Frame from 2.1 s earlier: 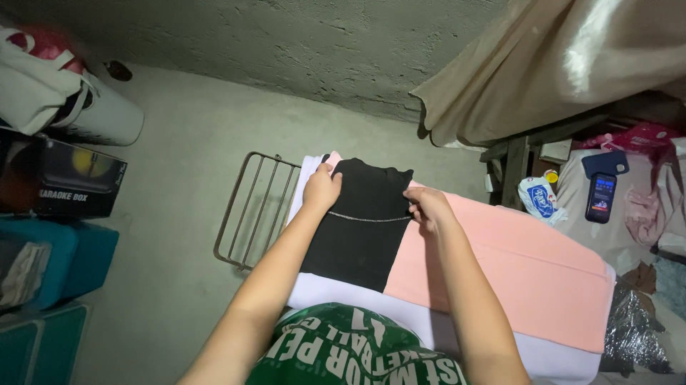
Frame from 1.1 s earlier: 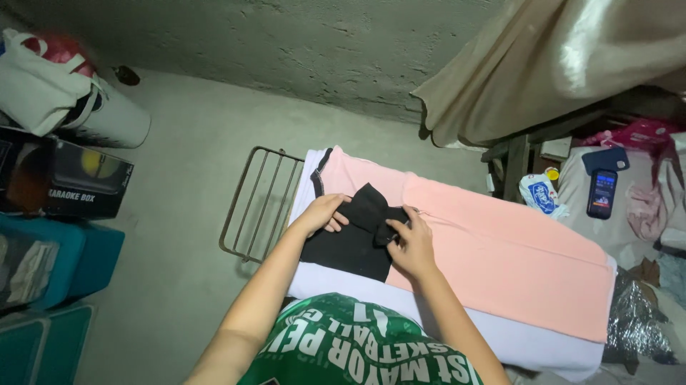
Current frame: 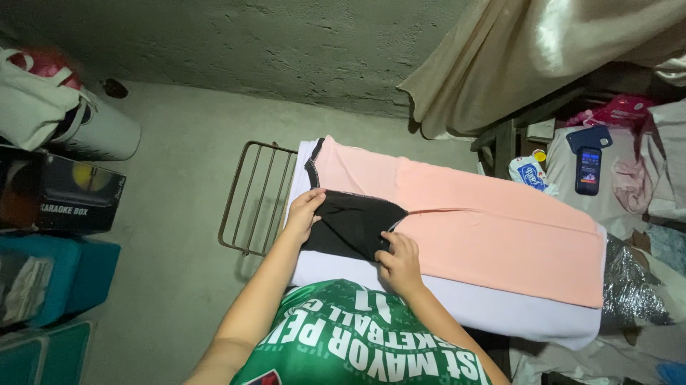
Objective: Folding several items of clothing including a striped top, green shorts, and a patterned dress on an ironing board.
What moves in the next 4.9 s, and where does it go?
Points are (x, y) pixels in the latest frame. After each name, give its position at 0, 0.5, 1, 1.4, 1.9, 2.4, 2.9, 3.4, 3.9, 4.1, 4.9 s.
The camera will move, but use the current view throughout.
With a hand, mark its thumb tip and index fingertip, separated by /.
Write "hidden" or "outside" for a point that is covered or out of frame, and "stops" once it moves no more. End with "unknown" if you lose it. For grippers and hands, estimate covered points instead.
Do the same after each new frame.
pink and black dress: (448, 225) (451, 225) (451, 225) (449, 220) (448, 219) (444, 211) (443, 212) (444, 214) (441, 218) stops
left hand: (323, 196)/(326, 191) (340, 201)/(338, 182) (327, 205)/(329, 196) (346, 223)/(355, 205) (323, 233)/(329, 230) (330, 186)/(332, 175) (326, 205)/(332, 176) (323, 222)/(329, 199) (337, 210)/(344, 195) (351, 218)/(355, 194) (339, 163)/(330, 138)
right hand: (382, 260)/(379, 256) (397, 220)/(417, 202) (384, 259)/(389, 230) (394, 244)/(388, 235) (398, 247)/(393, 235) (392, 200)/(401, 187) (383, 231)/(405, 203) (380, 240)/(403, 211) (366, 230)/(367, 208) (364, 226)/(368, 203) (515, 217)/(528, 199)

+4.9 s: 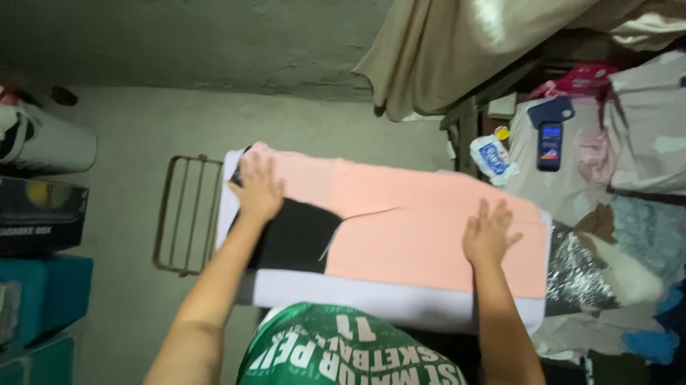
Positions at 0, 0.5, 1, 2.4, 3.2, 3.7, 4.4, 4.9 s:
pink and black dress: (391, 227) (378, 230) (375, 213) (386, 226) (408, 221) (403, 228) (388, 220) (388, 220)
left hand: (282, 181)/(270, 156) (264, 153)/(251, 151) (250, 115)/(254, 107) (239, 216)/(235, 210) (277, 221)/(278, 202) (280, 205)/(281, 191) (304, 213)/(307, 193) (294, 216)/(291, 191)
right hand: (469, 219)/(482, 199) (486, 186)/(485, 191) (488, 144)/(489, 136) (530, 257)/(522, 246) (362, 213)/(363, 194) (339, 206)/(345, 192) (307, 213)/(306, 189) (415, 195)/(420, 172)

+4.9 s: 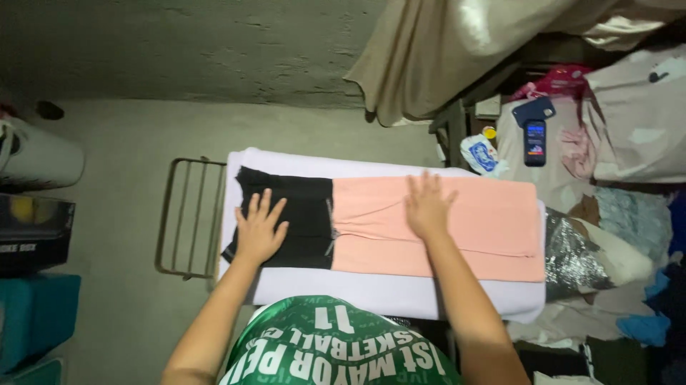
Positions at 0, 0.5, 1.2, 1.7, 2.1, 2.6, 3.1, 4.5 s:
pink and black dress: (384, 225) (384, 225) (369, 227) (382, 229) (431, 226) (433, 226) (390, 229) (421, 233)
left hand: (287, 224)/(283, 199) (330, 216)/(326, 191) (246, 238)/(208, 252) (275, 230)/(270, 206) (373, 239)/(375, 224) (350, 217)/(348, 212) (308, 219)/(305, 208) (406, 193)/(398, 170)
right hand: (406, 198)/(410, 175) (498, 223)/(512, 206) (347, 220)/(343, 195) (307, 216)/(304, 186) (426, 231)/(412, 220) (419, 229)/(418, 215) (314, 245)/(319, 205) (422, 239)/(437, 214)

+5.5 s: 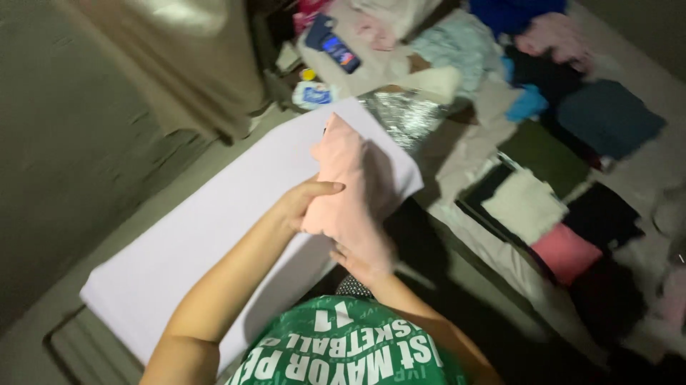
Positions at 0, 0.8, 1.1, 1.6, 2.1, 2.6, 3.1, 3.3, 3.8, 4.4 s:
pink and black dress: (345, 192) (479, 264) (518, 259) (667, 121) (626, 123) stops
light blue floral pants: (459, 48) (459, 48) (459, 48) (459, 48) (459, 48) (459, 48) (480, 69) (481, 73) (491, 38) (526, 115)
left hand: (341, 190)/(356, 172) (541, 171)/(544, 164) (622, 141)/(621, 137) (639, 85)/(630, 72) (525, 141)/(519, 119) (475, 106)/(477, 95) (454, 82)/(446, 77) (454, 86)/(448, 84) (456, 95)/(447, 97) (514, 100)/(495, 79)
right hand: (362, 223)/(341, 219) (560, 276)/(539, 261) (623, 234)/(606, 224) outside (618, 179)/(616, 175) (521, 116)/(515, 114) (459, 107)/(468, 104) (455, 104)/(459, 104) (508, 67)/(501, 61) (660, 174)/(637, 188)

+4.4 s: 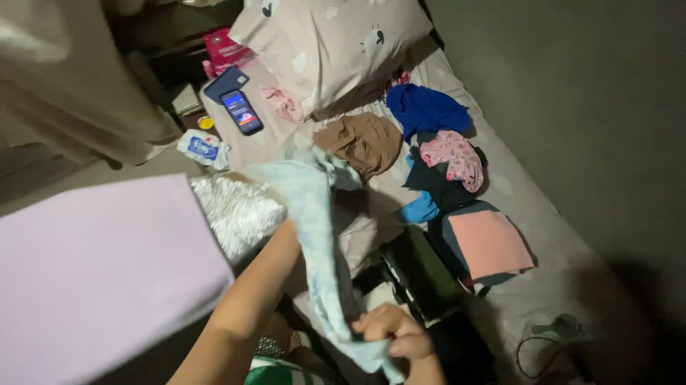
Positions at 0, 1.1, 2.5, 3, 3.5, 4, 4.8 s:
light blue floral pants: (316, 235) (107, 371) outside outside outside outside outside
left hand: (328, 210)/(316, 183) outside/(139, 382) outside outside outside outside outside
right hand: (396, 346)/(387, 352) outside/(145, 361) outside (20, 376)/(32, 346) outside outside outside/(101, 379)

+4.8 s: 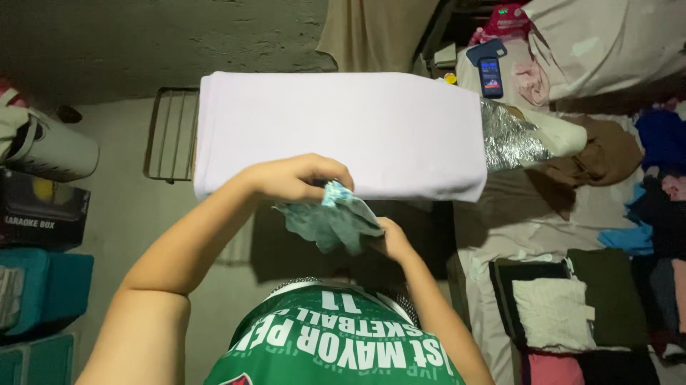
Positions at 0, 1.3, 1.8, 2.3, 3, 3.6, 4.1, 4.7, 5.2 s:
light blue floral pants: (332, 217) (309, 187) (281, 85) (312, 139) (309, 137) (301, 136) (310, 140) stops
left hand: (328, 203)/(347, 198) (114, 122)/(121, 109) (31, 87)/(37, 62) (171, 196)/(166, 181) (308, 175)/(311, 162) (260, 179)/(269, 161) (196, 183)/(200, 171) (313, 174)/(319, 164) (360, 184)/(362, 181)
right hand: (366, 241)/(364, 224) (477, 227)/(479, 215) (509, 107)/(517, 85) (466, 177)/(452, 164) (357, 181)/(355, 163) (455, 160)/(449, 152) (474, 181)/(469, 175) (475, 169)/(483, 167) (473, 187)/(480, 183)

